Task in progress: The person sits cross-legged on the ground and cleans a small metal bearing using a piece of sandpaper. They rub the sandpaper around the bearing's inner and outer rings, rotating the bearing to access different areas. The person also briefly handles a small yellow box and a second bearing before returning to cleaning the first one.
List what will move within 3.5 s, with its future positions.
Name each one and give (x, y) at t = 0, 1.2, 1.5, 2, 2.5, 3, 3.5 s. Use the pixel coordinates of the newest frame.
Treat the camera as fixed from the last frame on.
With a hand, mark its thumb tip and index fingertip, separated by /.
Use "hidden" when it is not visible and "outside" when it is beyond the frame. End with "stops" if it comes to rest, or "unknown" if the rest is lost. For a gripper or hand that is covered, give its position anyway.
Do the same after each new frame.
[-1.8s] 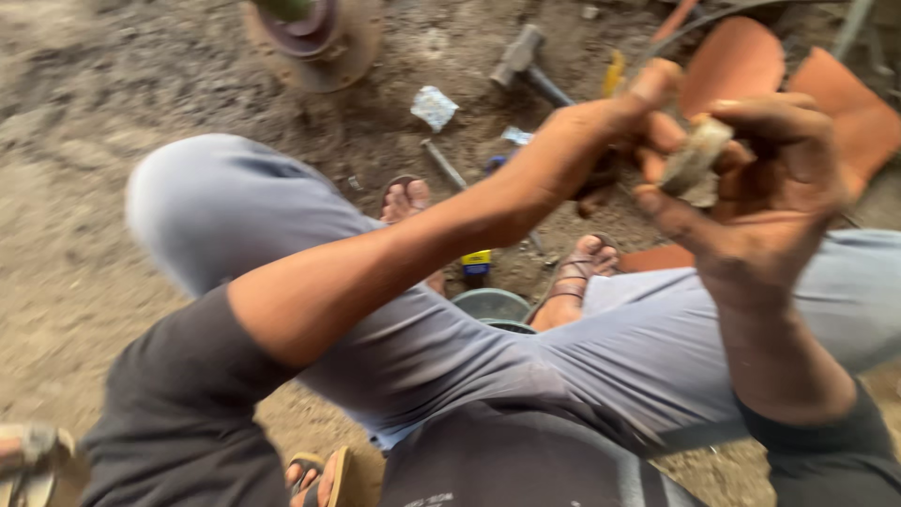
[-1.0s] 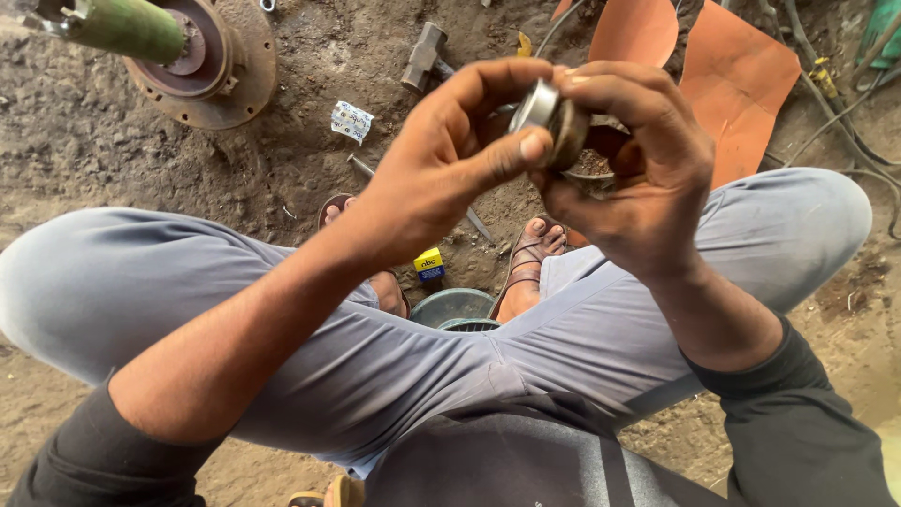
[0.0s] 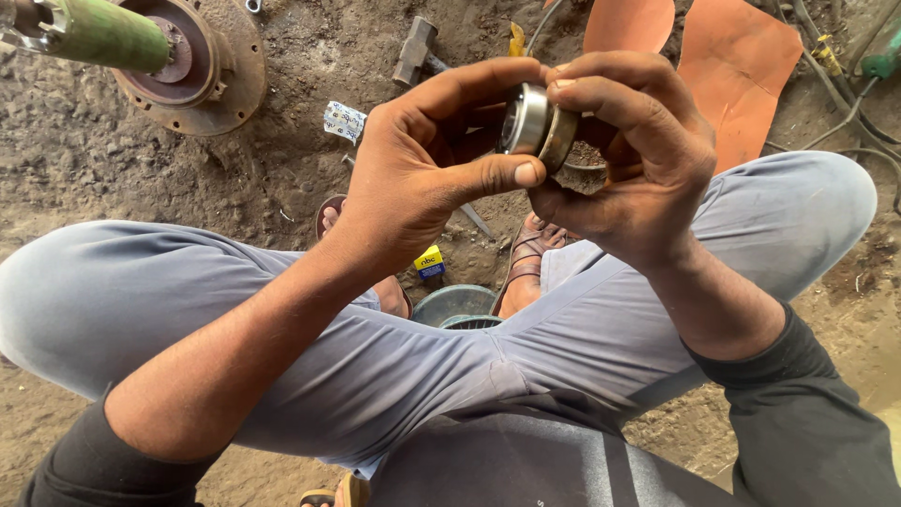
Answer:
old greasy ball bearing: (559, 135) (574, 129) (583, 128) (579, 129) (572, 135) (617, 117) (689, 101)
shiny new ball bearing: (525, 121) (541, 122) (551, 120) (547, 123) (542, 129) (540, 107) (549, 130)
left hand: (531, 178)/(529, 78) (552, 182)/(549, 63) (558, 177)/(555, 62) (556, 180)/(557, 67) (554, 181)/(549, 80) (539, 165)/(548, 65) (522, 188)/(553, 67)
right hand: (528, 170)/(562, 93) (532, 168)/(571, 88) (539, 165)/(577, 82) (540, 182)/(571, 83) (520, 173)/(560, 88) (564, 170)/(610, 59) (683, 173)/(689, 22)

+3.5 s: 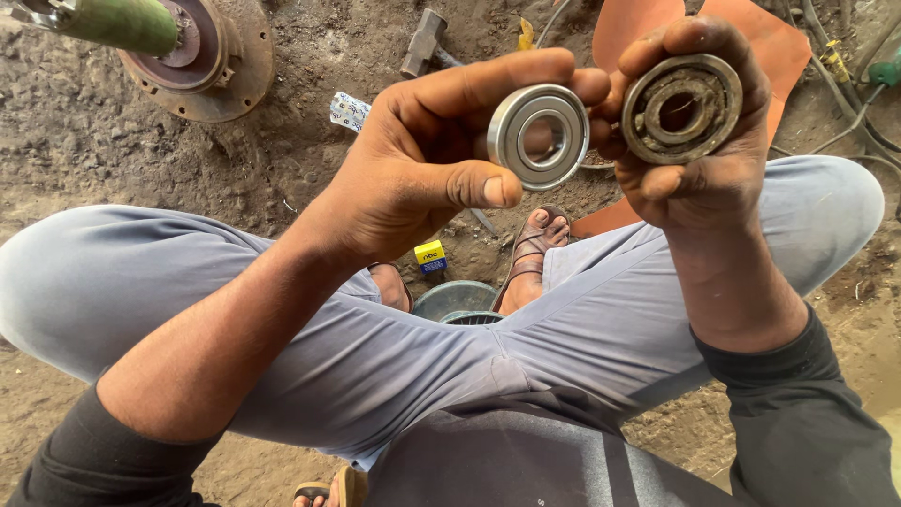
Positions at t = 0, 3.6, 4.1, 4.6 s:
old greasy ball bearing: (681, 110) (617, 153) (615, 155) (597, 163)
right hand: (673, 182)/(685, 30) (631, 217)/(593, 108) (631, 222)/(590, 110) (611, 234)/(569, 109)

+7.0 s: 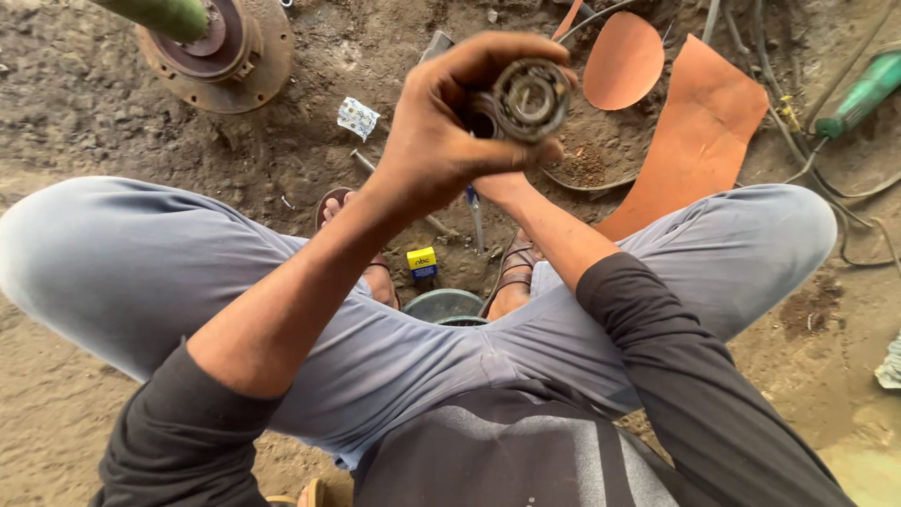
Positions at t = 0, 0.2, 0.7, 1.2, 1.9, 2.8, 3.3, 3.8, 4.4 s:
old greasy ball bearing: (531, 100) (556, 132) (540, 121) (548, 138) (521, 130) (509, 102) (529, 83) (559, 108) hidden
shiny new ball bearing: (481, 120) (506, 143) (497, 137) (511, 154) (459, 155) (465, 157) (487, 169) (467, 171) (451, 172)
blue-handled scissors: (473, 206) (479, 226) (526, 227) (534, 53) (489, 68) (470, 172) (463, 212) stops
left hand: (553, 162)/(553, 67) (564, 191)/(574, 100) (568, 171)/(550, 90) (576, 193)/(561, 103) (551, 178)/(530, 112) (544, 134)/(517, 59) (564, 129)/(537, 41) (567, 148)/(583, 97) (453, 101)/(471, 101)
right hand: (398, 147)/(382, 97) (407, 156)/(390, 107) (449, 178)/(437, 138) (535, 144)/(521, 113) (531, 130)/(494, 114) (479, 23)/(475, 20) unknown

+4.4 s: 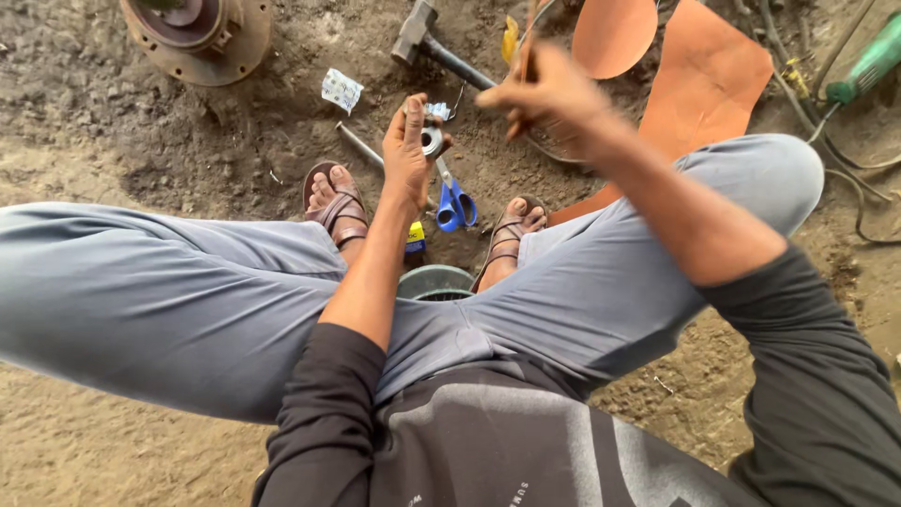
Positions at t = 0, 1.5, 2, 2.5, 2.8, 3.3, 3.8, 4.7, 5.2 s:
old greasy ball bearing: hidden hidden hidden hidden hidden (255, 63) (351, 107) (386, 140) (388, 145)
shiny new ball bearing: (431, 141) hidden hidden hidden (326, 98) stops
small piece of orange sandpaper: (525, 59) hidden hidden hidden hidden (373, 189) (450, 161) (482, 126) (490, 148)
left hand: (412, 56)/(437, 59) (10, 82)/(73, 62) unknown
right hand: (472, 86)/(502, 64) (236, 86)/(235, 76) (229, 110)/(240, 82) (237, 98)/(252, 71) (291, 102)/(314, 54) (395, 192)/(373, 186) (441, 161)/(426, 146) (442, 132)/(439, 113) (447, 152)/(445, 131)

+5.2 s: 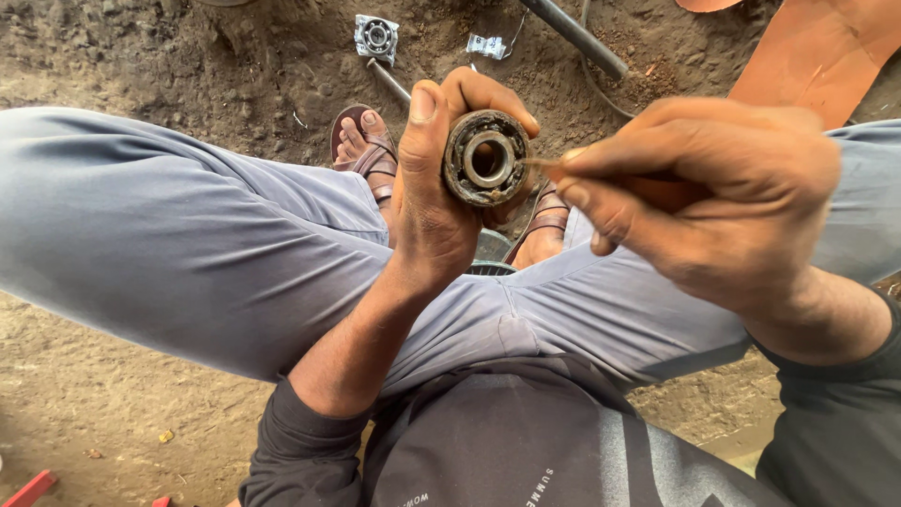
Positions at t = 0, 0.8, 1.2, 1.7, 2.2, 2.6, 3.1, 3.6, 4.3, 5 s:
old greasy ball bearing: (487, 158) (486, 148) (503, 149) (504, 150) (493, 144) (507, 167) (505, 167) (509, 174) (519, 168) (532, 142)
small piece of orange sandpaper: (633, 187) (661, 166) (589, 190) (576, 205) (599, 175) (588, 176) (583, 182) (581, 198) (576, 200) (656, 153)
left hand: (412, 77)/(516, 135) (416, 98)/(505, 116) (436, 105)/(504, 108) (448, 85)/(514, 126) (433, 77)/(511, 103) (459, 83)/(519, 145) (417, 66)/(523, 164) (428, 69)/(516, 177) (435, 84)/(529, 165) (431, 111)/(539, 116)
right hand: (569, 182)/(573, 155) (598, 149)/(610, 102) (582, 145)/(575, 117) (570, 139)/(576, 134) (611, 106)/(622, 73) (575, 134)/(595, 113) (563, 147)/(591, 126) (554, 159)/(582, 139) (546, 168)/(582, 152) (650, 108)/(649, 52)

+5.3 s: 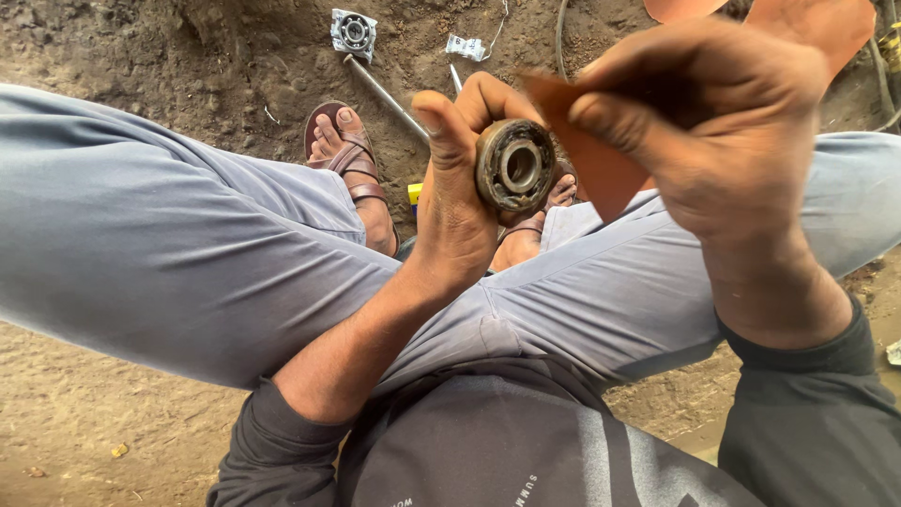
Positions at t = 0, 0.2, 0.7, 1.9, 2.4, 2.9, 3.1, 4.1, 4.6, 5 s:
old greasy ball bearing: (517, 166) (525, 164) (516, 153) (537, 134) (541, 138) (556, 122) (460, 56) (399, 54) (407, 97) (437, 98)
small piece of orange sandpaper: (597, 152) (596, 152) (584, 166) (593, 184) (594, 182) (645, 130) (605, 44) hidden hidden outside
left hand: (415, 120)/(529, 140) (432, 132)/(534, 129) (448, 164)/(519, 114) (556, 212)/(504, 123) (556, 217)/(515, 149) (582, 180)/(546, 132) (494, 108)/(429, 62) (397, 99)/(362, 48) (305, 111)/(403, 51) (363, 154)/(410, 43)
right hand: (590, 112)/(610, 73) (582, 106)/(604, 76) (575, 123)/(589, 95) (596, 128)/(609, 124) (594, 125)/(613, 123) (652, 50)/(658, 54) outside (466, 125)/(459, 114) (470, 95)/(482, 38) (656, 29)/outside

